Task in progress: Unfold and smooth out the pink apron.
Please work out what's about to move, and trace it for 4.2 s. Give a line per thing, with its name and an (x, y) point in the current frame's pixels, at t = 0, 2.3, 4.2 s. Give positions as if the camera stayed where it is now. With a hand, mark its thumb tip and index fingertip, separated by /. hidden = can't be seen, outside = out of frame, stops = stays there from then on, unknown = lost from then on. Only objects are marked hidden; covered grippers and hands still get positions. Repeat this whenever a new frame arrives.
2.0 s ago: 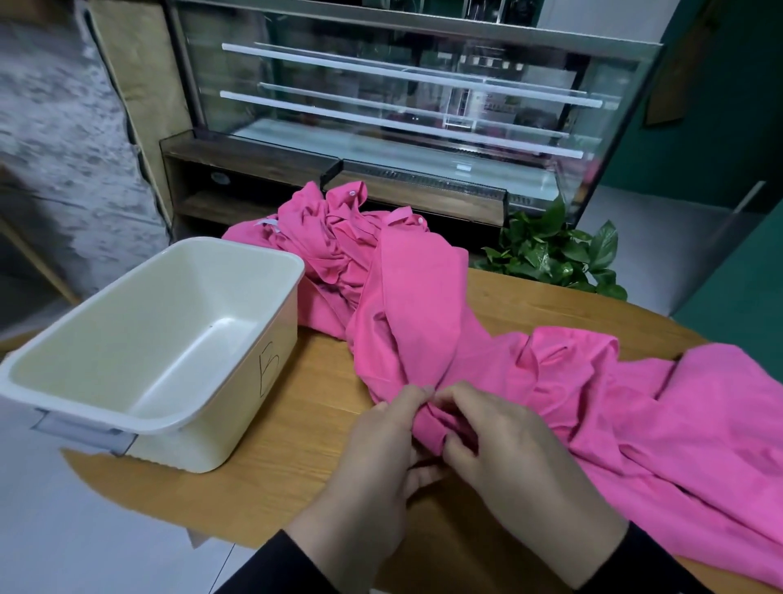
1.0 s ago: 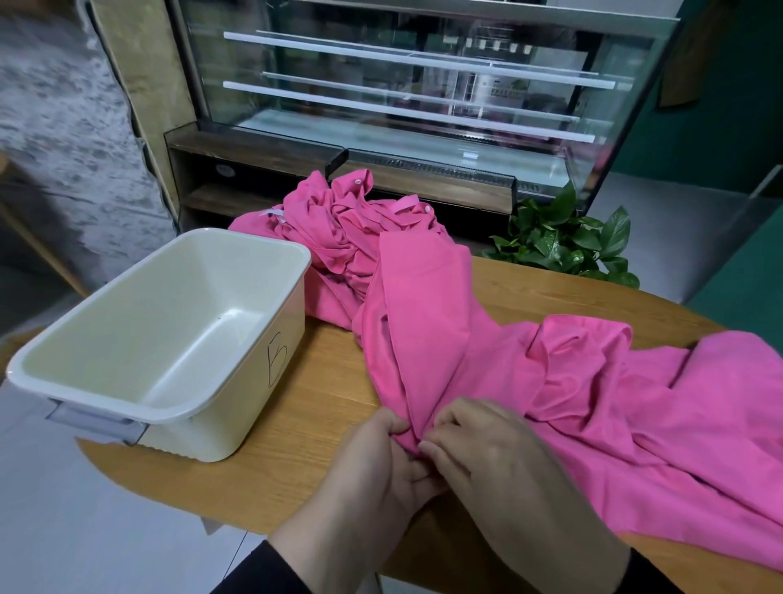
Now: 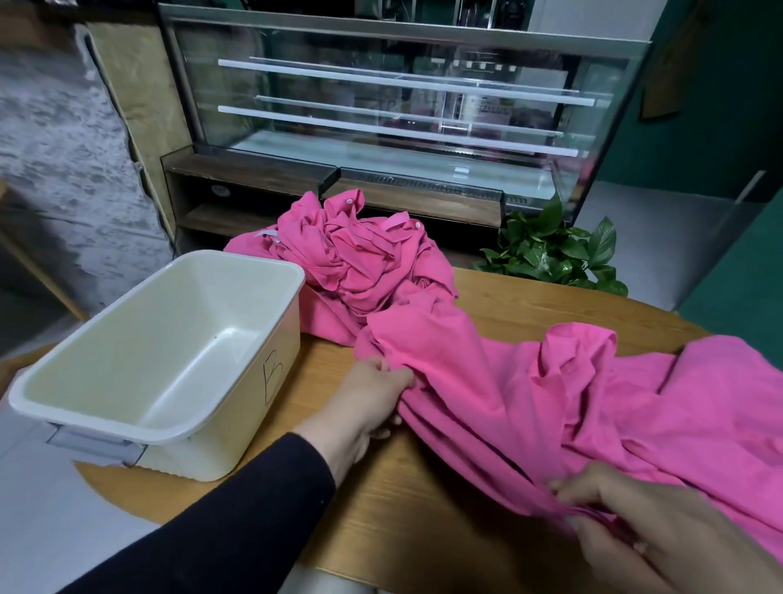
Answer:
pink apron: hidden (621, 237) (437, 304)

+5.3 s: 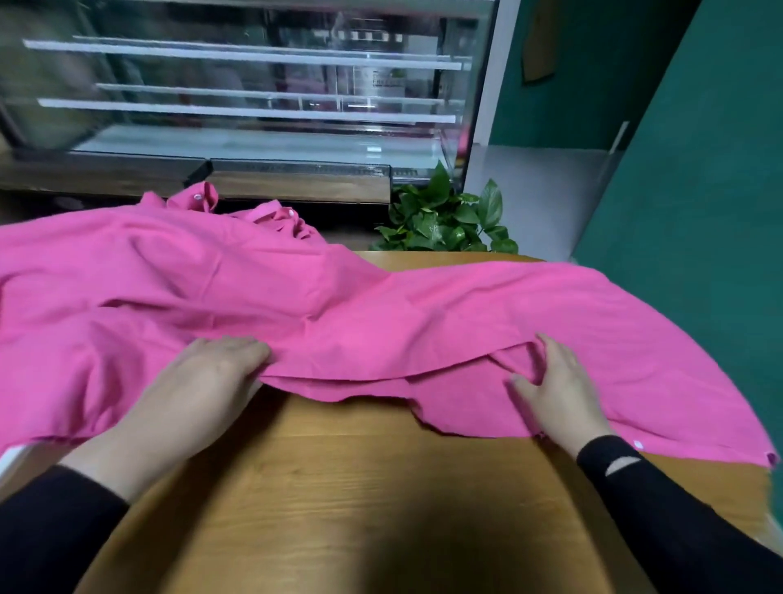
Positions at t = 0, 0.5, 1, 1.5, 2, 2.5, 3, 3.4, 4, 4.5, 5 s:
pink apron: (367, 331) (383, 346) (390, 348) (395, 352) (396, 354) (393, 345) (393, 348) (383, 355) (387, 358) stops
left hand: (265, 383)/(262, 377) (366, 434)/(361, 397) (310, 434)/(305, 418) (314, 441)/(305, 386) (302, 439)/(293, 419) (276, 417)/(287, 380) (282, 343)/(307, 316) (262, 436)/(269, 419) (289, 467)/(301, 424) (295, 459)/(299, 443) (340, 379)/(337, 379)
right hand: (513, 379)/(537, 341) (556, 409)/(549, 363) (583, 438)/(578, 415) (610, 436)/(610, 395) (592, 448)/(588, 408) (580, 402)/(578, 384) (597, 356)/(588, 347) (595, 443)/(572, 421) (602, 440)/(584, 426) (581, 432)/(589, 439) (561, 381)/(552, 383)

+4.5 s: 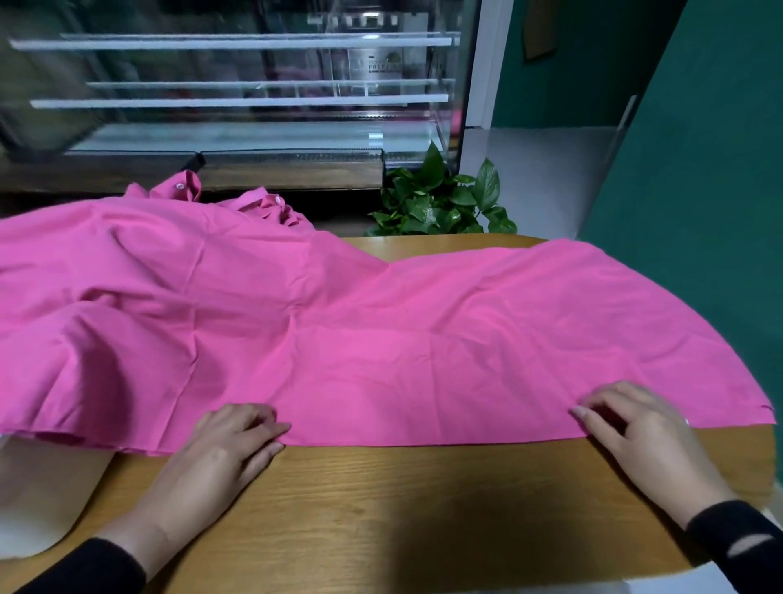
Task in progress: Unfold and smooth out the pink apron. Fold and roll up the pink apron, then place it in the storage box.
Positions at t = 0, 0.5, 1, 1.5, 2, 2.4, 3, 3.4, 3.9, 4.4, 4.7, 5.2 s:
pink apron: (373, 345) (374, 346) (386, 357) (388, 356) (389, 357) (392, 358) (392, 356) (373, 346) (353, 345) (343, 352) (333, 352) (307, 353)
left hand: (281, 444)/(288, 429) (322, 363)/(322, 364) (368, 318)/(356, 295) (405, 306)/(388, 278) (391, 292)/(370, 272) (370, 285)/(354, 270) (401, 326)/(380, 299) (393, 322)/(386, 299) (335, 401)/(321, 361) (328, 400)/(317, 370) (198, 300)/(210, 296) outside
right hand: (573, 410)/(583, 417) (552, 359)/(544, 362) (483, 316)/(493, 292) (452, 289)/(462, 270) (492, 285)/(520, 267) (482, 301)/(500, 276) (498, 298)/(515, 278) (407, 365)/(418, 335) (404, 371)/(415, 336) (354, 435)/(369, 385) (353, 440)/(373, 386) (260, 436)/(286, 400)

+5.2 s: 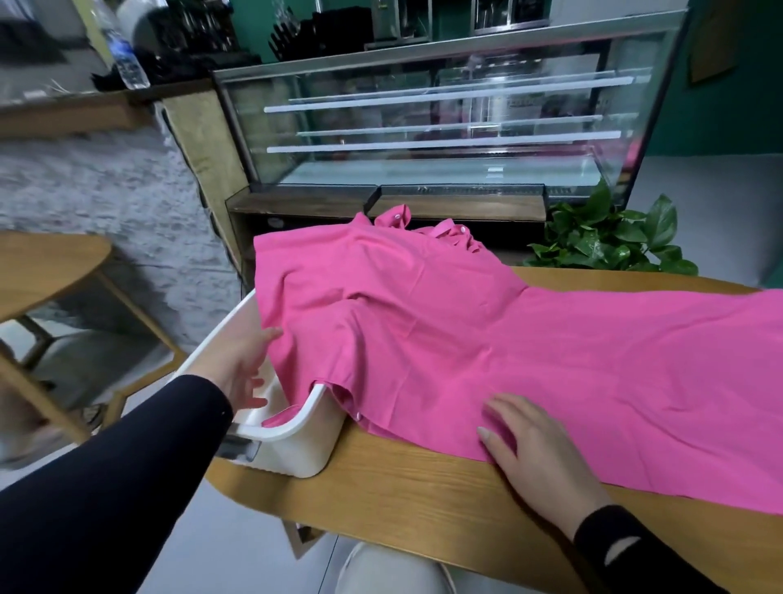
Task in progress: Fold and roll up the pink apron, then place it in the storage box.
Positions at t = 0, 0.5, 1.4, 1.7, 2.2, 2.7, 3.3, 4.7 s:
pink apron: (514, 365) (505, 366) (498, 367) (513, 365) (554, 360) (713, 375) (715, 395) (674, 408)
left hand: (285, 329)/(263, 348) (298, 323)/(293, 338) (343, 252)/(349, 231) (384, 255)/(388, 248) (338, 237)/(345, 234) (656, 174)/(646, 189) (493, 362)/(479, 368) (496, 347)/(474, 350)
right hand: (478, 428)/(483, 403) (341, 405)/(320, 346) (303, 357)/(371, 254) (388, 307)/(381, 272) (465, 357)/(445, 351) outside (761, 419)/outside (701, 459)/(712, 420)

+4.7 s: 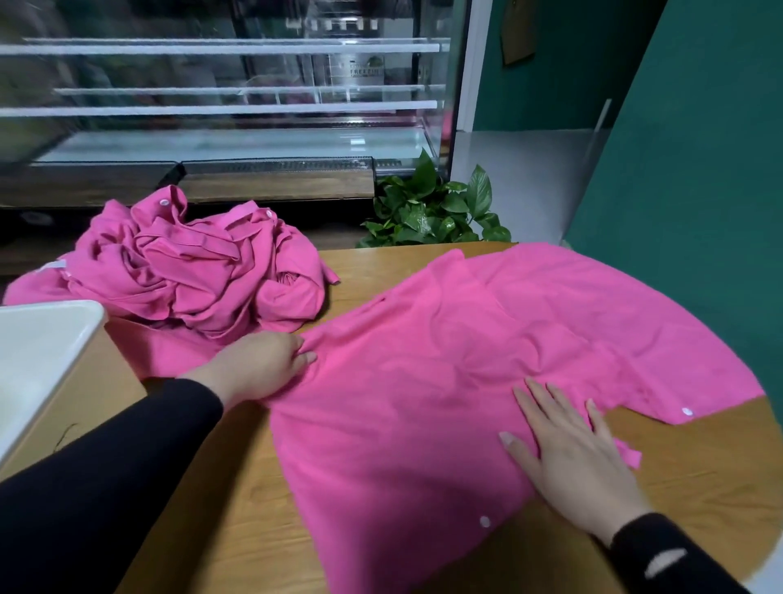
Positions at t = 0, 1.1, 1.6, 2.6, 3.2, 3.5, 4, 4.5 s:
pink apron: (483, 386) (458, 421) (461, 406) (468, 378) (483, 381) (490, 389) (485, 366) (484, 372)
left hand: (313, 353)/(290, 361) (296, 466)/(281, 518) (373, 318)/(347, 317) (389, 289)/(390, 303) (373, 368)/(358, 379) (353, 413)/(359, 414) (412, 306)/(401, 316) (381, 373)/(374, 374)
right hand: (504, 436)/(516, 387) (504, 425)/(509, 369) (538, 374)/(545, 345) (587, 297)/(582, 316) (574, 335)/(576, 351) (580, 382)/(588, 401) (588, 327)/(591, 340) (567, 365)/(578, 377)

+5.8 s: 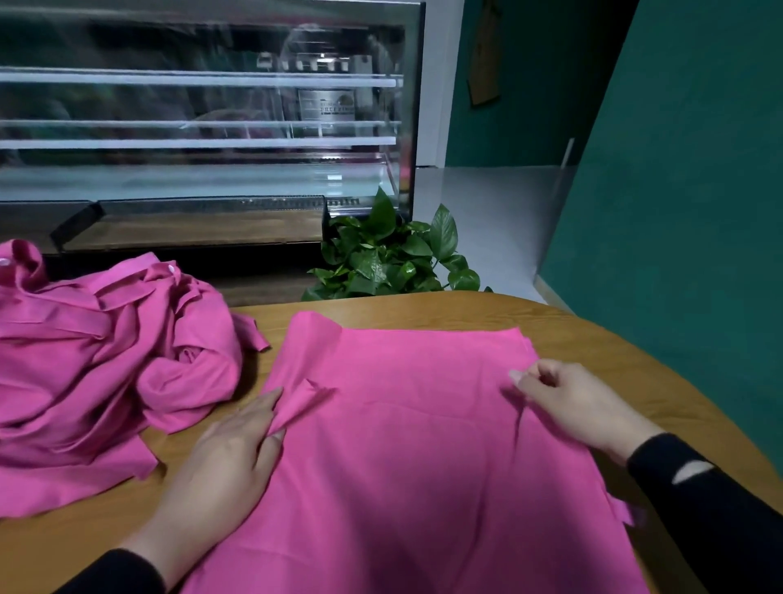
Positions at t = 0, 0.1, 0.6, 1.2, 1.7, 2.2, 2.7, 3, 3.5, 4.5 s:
pink apron: (416, 465) (415, 467) (416, 463) (418, 458) (388, 460) (389, 473) (409, 501) (399, 508) (397, 466) (402, 457)
left hand: (279, 434)/(282, 394) (279, 439)/(284, 395) (283, 434)/(291, 382) (275, 433)/(284, 398) (276, 430)/(284, 401) (274, 425)/(279, 383) (233, 399)/(240, 403) (213, 393)/(216, 372) (244, 331)/(260, 344) (283, 347)/(274, 355)
right hand: (509, 377)/(525, 401) (513, 358)/(518, 364) (509, 344)/(525, 359) (531, 342)/(544, 361) (292, 366)/(285, 354) (310, 373)/(322, 385) (499, 463)/(534, 438) (542, 394)/(541, 405) (557, 329)/(541, 327) (515, 328)/(517, 328)

